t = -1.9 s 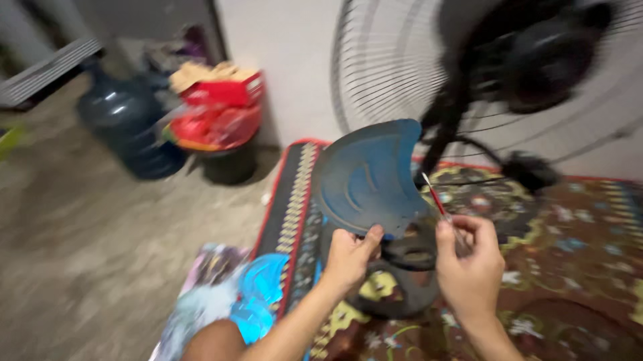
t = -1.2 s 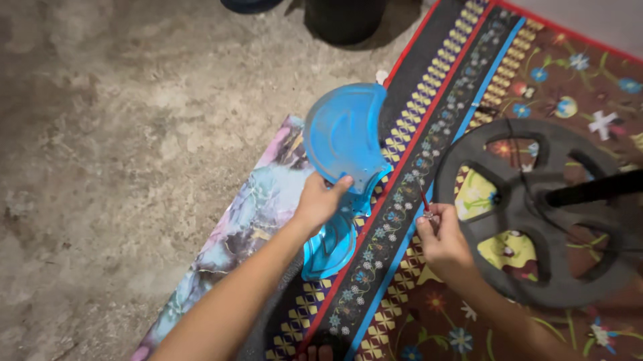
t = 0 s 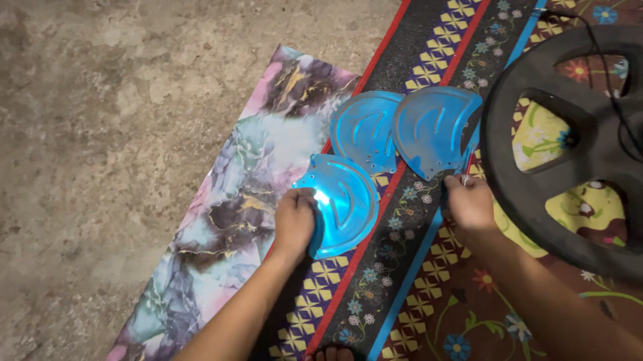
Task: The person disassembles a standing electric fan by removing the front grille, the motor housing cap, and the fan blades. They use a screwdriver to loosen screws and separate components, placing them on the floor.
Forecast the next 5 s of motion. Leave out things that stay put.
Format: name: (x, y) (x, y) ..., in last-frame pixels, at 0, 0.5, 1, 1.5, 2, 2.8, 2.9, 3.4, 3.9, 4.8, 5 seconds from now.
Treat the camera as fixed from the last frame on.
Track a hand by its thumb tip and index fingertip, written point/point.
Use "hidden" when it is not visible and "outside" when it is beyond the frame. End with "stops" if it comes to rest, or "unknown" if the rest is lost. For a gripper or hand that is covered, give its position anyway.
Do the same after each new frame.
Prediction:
dusty blue fan blade: (434, 128) (434, 111) stops
shiny blue fan blade: (340, 204) (340, 204) (339, 180) stops
red screwdriver with clear handle: (465, 178) (448, 188) (437, 233) (510, 290) (544, 322) (642, 320) (633, 310) (493, 237) (464, 192) hidden hidden
black standing fan: (603, 140) (603, 140) (603, 140) (603, 140) (603, 140) (603, 140) (603, 140) (603, 140) outside outside outside
left hand: (302, 193)/(312, 189) (335, 200)/(335, 187) (368, 199)/(372, 183) (492, 256)/(502, 245) (527, 306)/(544, 302) (619, 295)/(612, 289) (629, 283)/(623, 281) (528, 193)/(524, 199) (480, 198)/(471, 193) (445, 203)/(441, 198) (445, 205)/(441, 199)
right hand: (449, 178)/(447, 183) (434, 192)/(436, 190) (437, 246)/(441, 237) (522, 310)/(528, 296) (549, 341)/(559, 329) outside outside (601, 333)/(623, 316) (536, 236)/(580, 208) (582, 243)/(616, 218) (596, 247)/(631, 219)

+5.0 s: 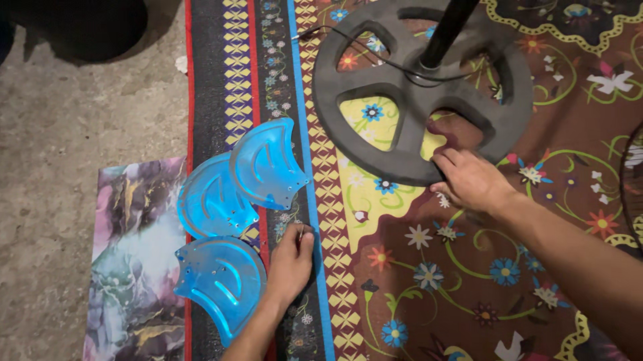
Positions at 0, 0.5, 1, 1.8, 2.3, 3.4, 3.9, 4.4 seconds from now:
red screwdriver with clear handle: hidden hidden hidden (435, 222) (490, 147) (482, 137) stops
black standing fan: (427, 70) (423, 73) (412, 79) (411, 49) stops
left hand: (309, 233)/(308, 229) (308, 231)/(306, 229) (314, 225)/(312, 222) (434, 197)/(437, 191) (534, 147)/(547, 127) (522, 148)/(537, 128) stops
right hand: (431, 189)/(435, 156) (417, 194)/(426, 164) (383, 195)/(399, 171) (452, 176)/(453, 163) (604, 151)/(603, 149) outside outside outside

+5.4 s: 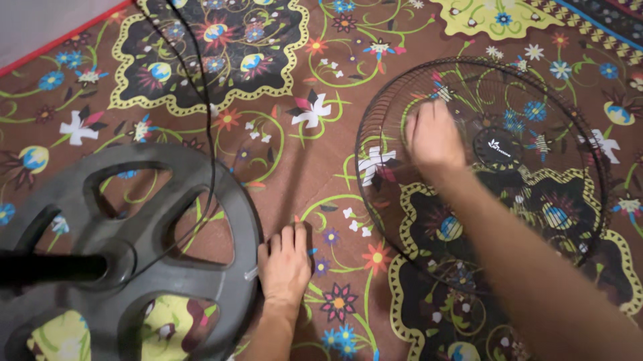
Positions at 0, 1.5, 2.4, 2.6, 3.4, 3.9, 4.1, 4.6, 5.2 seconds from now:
red screwdriver with clear handle: (255, 272) hidden hidden hidden hidden outside hidden hidden hidden
left hand: (299, 248)/(295, 218) outside outside outside outside outside unknown
right hand: (413, 120)/(420, 117) outside outside outside outside outside outside unknown

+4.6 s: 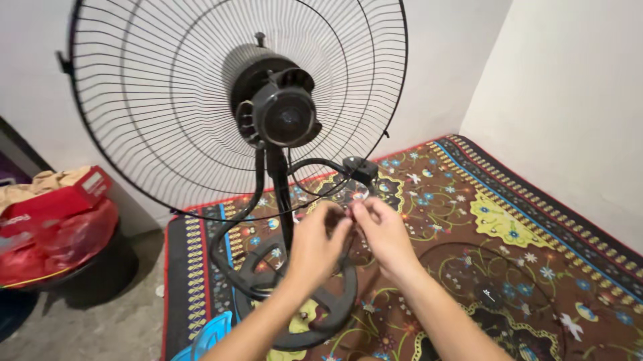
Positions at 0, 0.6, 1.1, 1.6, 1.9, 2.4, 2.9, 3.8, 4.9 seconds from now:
red screwdriver with clear handle: (350, 211) (325, 130) hidden hidden hidden hidden hidden hidden hidden
left hand: (347, 221)/(339, 213) (265, 154)/(245, 133) (250, 138)/(233, 125) (245, 136)/(236, 129) (246, 137)/(237, 127) (246, 137)/(238, 131) (249, 138)/(239, 130) (249, 137)/(238, 134) (253, 139)/(243, 130)
right hand: (356, 204)/(349, 207) (307, 121)/(313, 116) (290, 131)/(306, 127) (279, 121)/(305, 145) (282, 138)/(311, 140) (283, 127)/(305, 140) (282, 137)/(300, 116) (270, 142)/(298, 111) (280, 151)/(297, 122)

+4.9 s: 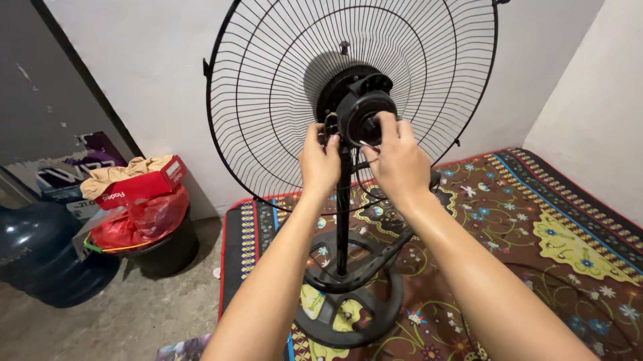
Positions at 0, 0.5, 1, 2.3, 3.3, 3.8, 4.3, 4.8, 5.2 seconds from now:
red screwdriver with clear handle: hidden hidden (396, 195) (419, 139) hidden hidden hidden hidden hidden
black three-tab blade hub: (367, 116) (366, 117) (365, 120) (372, 121) (255, 221) outside outside outside outside
small black hub cap nut: (373, 124) (372, 126) (387, 137) (409, 107) (273, 229) outside outside outside outside
left hand: (335, 136)/(326, 128) (335, 136)/(327, 129) (332, 134)/(327, 133) (354, 119)/(341, 119) (230, 232)/(222, 216) outside outside outside outside
right hand: (363, 148)/(381, 123) (365, 139)/(387, 125) (405, 130)/(389, 148) (424, 98)/(407, 115) (295, 220)/(293, 222) outside outside outside outside

